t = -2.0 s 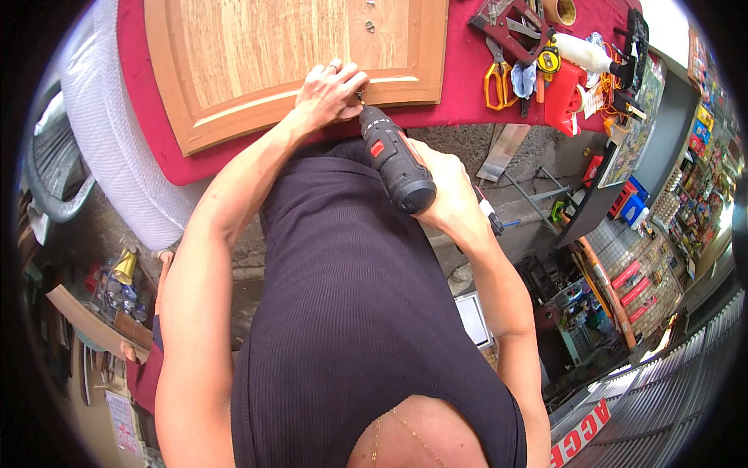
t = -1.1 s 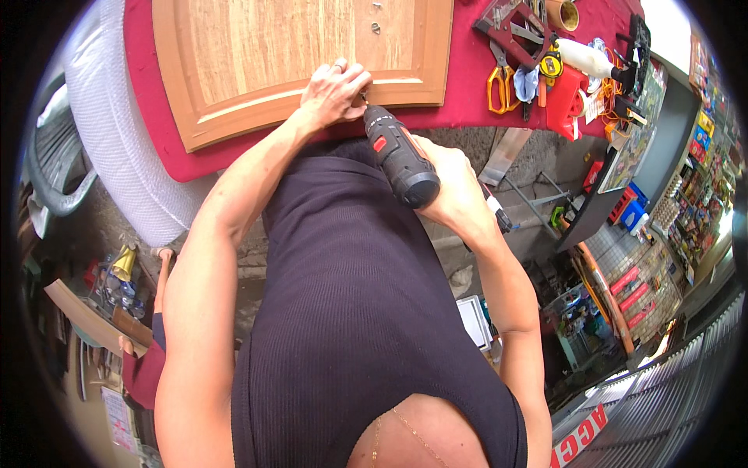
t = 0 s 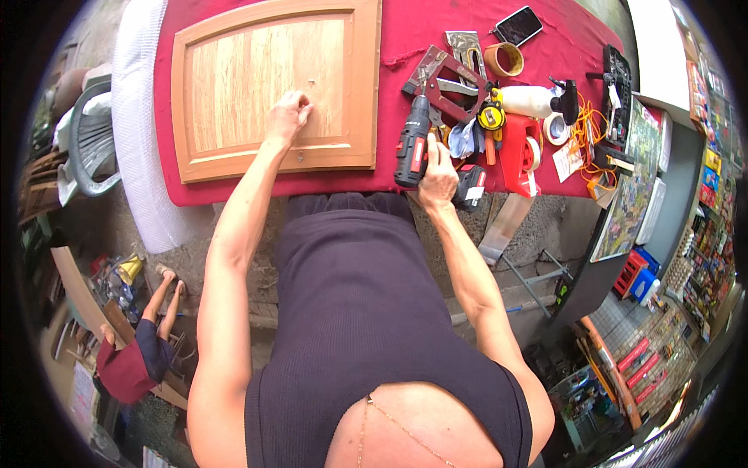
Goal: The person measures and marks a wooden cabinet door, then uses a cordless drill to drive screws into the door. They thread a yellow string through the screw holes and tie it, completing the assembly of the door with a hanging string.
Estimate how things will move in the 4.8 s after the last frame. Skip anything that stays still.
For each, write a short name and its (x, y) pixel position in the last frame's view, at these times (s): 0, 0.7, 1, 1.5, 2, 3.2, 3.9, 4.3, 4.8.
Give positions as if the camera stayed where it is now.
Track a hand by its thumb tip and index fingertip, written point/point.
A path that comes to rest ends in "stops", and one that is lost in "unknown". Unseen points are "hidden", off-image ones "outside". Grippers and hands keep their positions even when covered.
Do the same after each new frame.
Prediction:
black and red cordless drill: (418, 146) (407, 147) (407, 147) (407, 147) (407, 147) hidden (410, 161) (412, 163) (440, 164)
small metal ring hanger: (307, 103) (295, 117) (292, 112) (300, 105) (344, 130) (357, 128) (299, 15) stops
small silver screw: (312, 82) (312, 82) (314, 84) (317, 87) (343, 121) (353, 122) hidden hidden hidden
left hand: (309, 106)/(304, 102) (287, 116)/(284, 114) (288, 117)/(285, 110) (293, 112)/(293, 101) (335, 130)/(335, 116) (346, 136)/(348, 122) (298, 15)/(298, 12) stops
right hand: (428, 164)/(434, 134) (347, 109)/(347, 93) (320, 89)/(319, 88) (317, 91)/(315, 84) (351, 132)/(346, 120) (362, 138)/(362, 118) (425, 188)/(430, 152) (425, 191)/(430, 157) (424, 181)/(439, 168)

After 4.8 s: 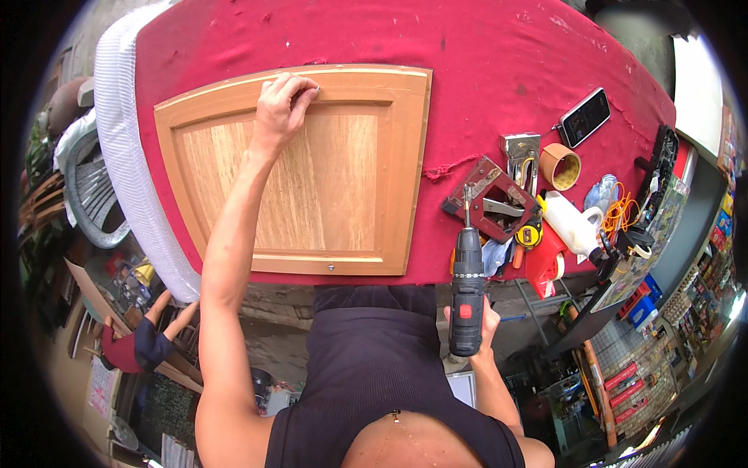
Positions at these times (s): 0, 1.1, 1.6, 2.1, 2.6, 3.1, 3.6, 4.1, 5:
black and red cordless drill: (467, 295) (422, 155) (399, 94) (375, 79) (363, 75) (349, 81) (353, 89) (342, 87) (477, 82)
small silver screw: hidden (336, 87) (346, 82) (352, 78) (354, 77) (300, 90) (304, 89) (309, 90) (318, 93)
left hand: (314, 89)/(312, 87) (321, 86)/(318, 84) (328, 93)/(320, 88) (331, 87)/(320, 89) (335, 87)/(316, 76) (337, 87)/(318, 65) (336, 84)/(322, 67) (332, 85)/(318, 69) (324, 245)/(300, 231)
right hand: (450, 307)/(466, 295) (403, 196)/(416, 174) (420, 143)/(415, 97) (411, 119)/(404, 86) (396, 115)/(393, 79) (389, 116)/(360, 61) (394, 118)/(349, 67) (378, 94)/(338, 63) (493, 107)/(490, 62)

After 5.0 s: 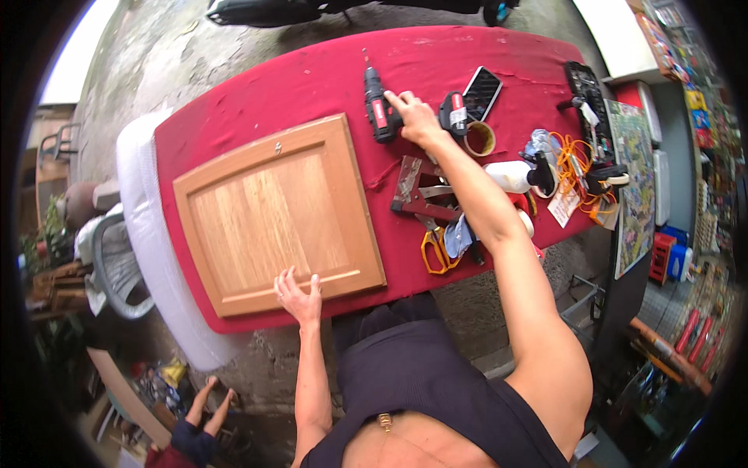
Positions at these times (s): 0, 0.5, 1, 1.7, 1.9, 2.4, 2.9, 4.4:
red snack packet: hidden hidden (596, 197) (580, 173) (576, 171) (535, 190) (530, 193) (530, 193)
left hand: (313, 278)/(290, 268) (315, 287)/(310, 279) (313, 275)/(306, 271) (352, 298)/(330, 288) (370, 304)/(348, 298) (374, 305)/(357, 301) (377, 312)/(362, 309) (269, 298)/(279, 294)
right hand: (406, 125)/(388, 94) (380, 250)/(381, 242) (465, 276)/(470, 268) (561, 177)/(567, 161) (565, 178)/(569, 165) (521, 184)/(516, 176) (545, 179)/(549, 155) unknown

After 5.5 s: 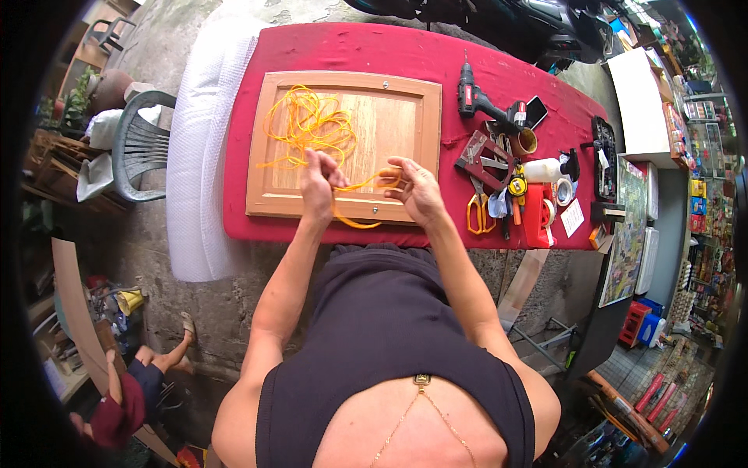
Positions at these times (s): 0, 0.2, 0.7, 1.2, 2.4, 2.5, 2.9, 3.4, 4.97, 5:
tangled yellow string: (310, 126) (320, 129) (343, 144) (349, 145) (303, 123) (302, 123) (318, 138) (320, 135) stops
left hand: (303, 150)/(330, 168) (296, 153)/(327, 165) (335, 164)/(359, 178) (335, 165)/(358, 180) (375, 105)/(374, 99) (380, 96)/(383, 90) (382, 93)/(381, 92) (387, 99)/(386, 95) (381, 89)/(384, 87) (381, 89)/(384, 87)
right hand: (406, 162)/(390, 161) (392, 188)/(384, 167) (404, 210)/(412, 183) (419, 186)/(411, 182) (405, 121)/(407, 129) (400, 118)/(402, 122) (391, 116)/(392, 119) (395, 115)/(395, 119) (389, 98)/(394, 109) (389, 98)/(395, 108)

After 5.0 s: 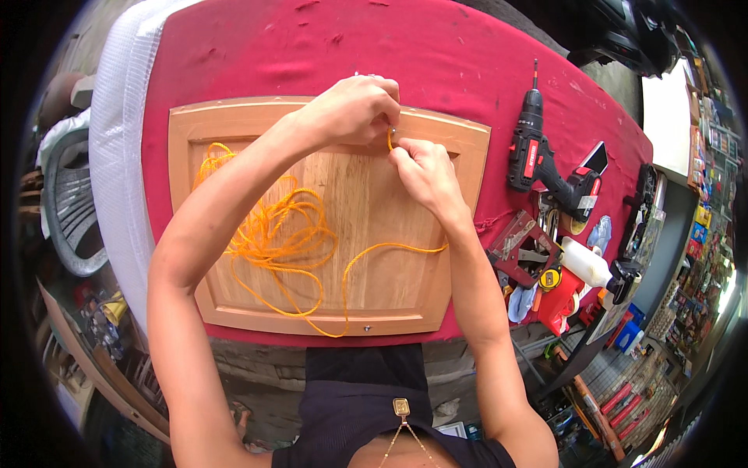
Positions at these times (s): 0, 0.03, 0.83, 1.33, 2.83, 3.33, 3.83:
tangled yellow string: (275, 232) (275, 231) (287, 240) (253, 217) (249, 215) stops
left hand: (382, 125)/(388, 121) (381, 126)/(388, 122) (399, 95)/(392, 83) (380, 144)/(374, 146) (389, 123)/(379, 145) (380, 135)/(378, 145) (377, 136)/(377, 142)
right hand: (397, 151)/(404, 166) (397, 150)/(404, 165) (390, 113)/(391, 113) (399, 120)/(394, 113) (412, 130)/(406, 127) (393, 145)/(388, 157) (389, 142)/(391, 162)

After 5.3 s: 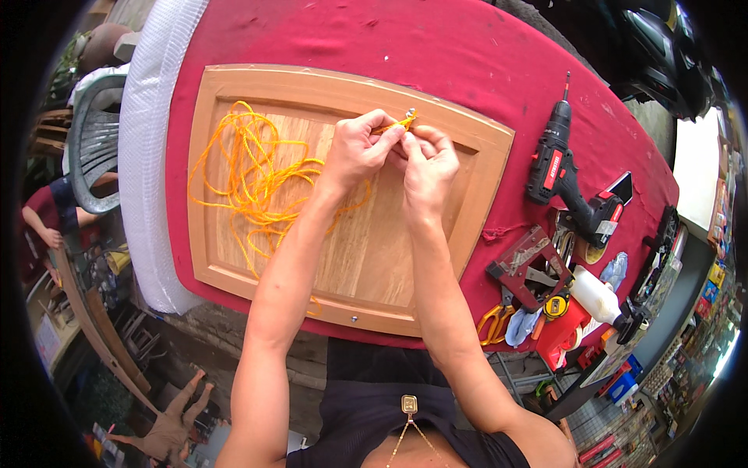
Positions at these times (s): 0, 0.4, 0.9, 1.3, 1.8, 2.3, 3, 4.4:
right hand: (417, 129)/(420, 125) (420, 123)/(417, 97) (425, 111)/(422, 99) (437, 106)/(434, 98) (409, 137)/(410, 130) (420, 139)/(414, 131) (419, 105)/(416, 96) (420, 116)/(416, 110)

